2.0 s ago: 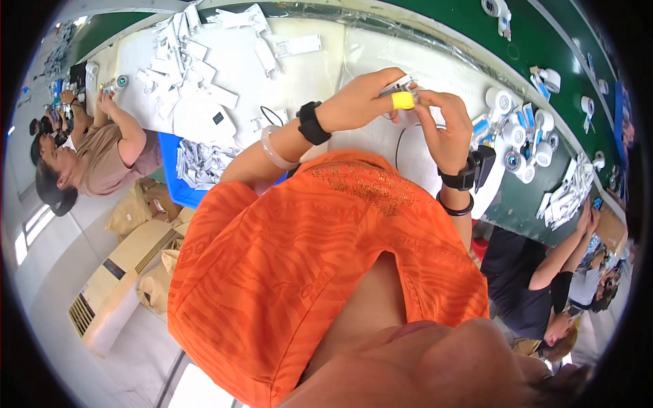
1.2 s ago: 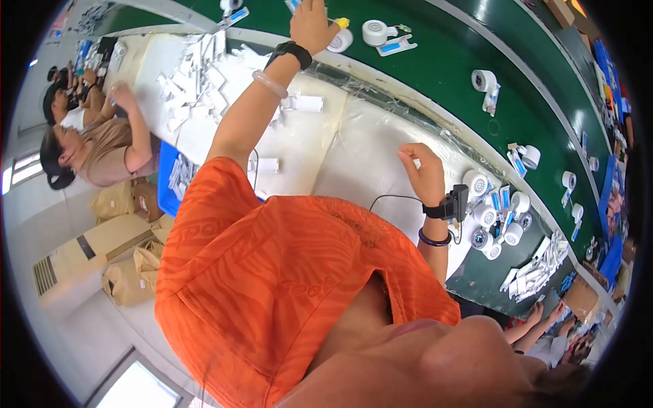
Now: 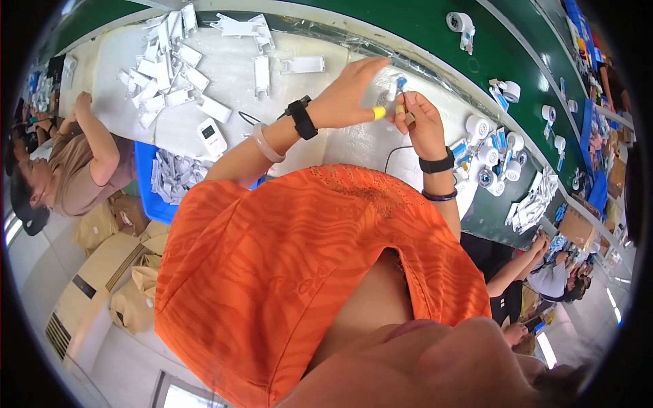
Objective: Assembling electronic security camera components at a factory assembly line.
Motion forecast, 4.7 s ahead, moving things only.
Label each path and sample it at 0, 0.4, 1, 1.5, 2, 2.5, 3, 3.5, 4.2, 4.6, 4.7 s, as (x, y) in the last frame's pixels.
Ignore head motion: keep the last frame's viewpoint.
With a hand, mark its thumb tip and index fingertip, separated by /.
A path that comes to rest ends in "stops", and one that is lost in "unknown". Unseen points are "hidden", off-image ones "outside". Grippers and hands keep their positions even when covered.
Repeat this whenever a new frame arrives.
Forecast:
white round-headed device with blue battery: (393, 94) (402, 165) (407, 154) (404, 163) (407, 170) (410, 173) (409, 168) (411, 166) (390, 139) outside outside
left hand: (381, 103)/(391, 64) (386, 165)/(419, 142) (391, 142)/(408, 133) (400, 156)/(412, 144) (399, 174)/(416, 155) (397, 184)/(418, 157) (395, 185)/(411, 156) (404, 179)/(414, 157) (392, 116)/(402, 118) outside (370, 6)/outside
right hand: (410, 98)/(394, 102) (413, 185)/(401, 170) (414, 161)/(419, 150) (417, 162)/(422, 156) (414, 176)/(422, 176) (410, 179)/(419, 180) (409, 177)/(417, 178) (412, 178)/(417, 179) (403, 158)/(413, 150) (393, 146)/(397, 136) (391, 142)/(394, 132)

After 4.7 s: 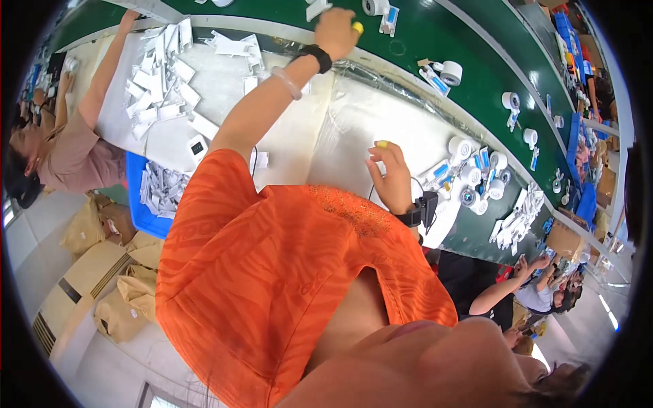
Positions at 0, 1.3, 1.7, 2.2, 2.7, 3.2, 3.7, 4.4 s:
white round-headed device with blue battery: (381, 12) (371, 171) (367, 187) (383, 162) (389, 160) stops
left hand: (357, 28)/(351, 14) (374, 163)/(386, 126) (372, 157)/(385, 139) (380, 149)/(392, 141) (377, 160)/(398, 148) (376, 169)/(401, 152) (377, 171)/(399, 154) (389, 176)/(396, 159)
right hand: (371, 163)/(375, 153) (387, 160)/(385, 160) (390, 193)/(381, 188) (396, 168)/(404, 168) (394, 170)/(401, 168) stops

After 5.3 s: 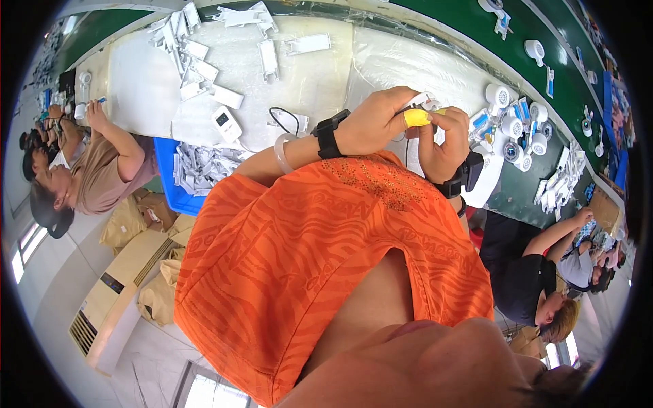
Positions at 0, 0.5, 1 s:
left hand: (419, 116)/(429, 101) (416, 114)/(431, 101) (415, 115)/(421, 113)

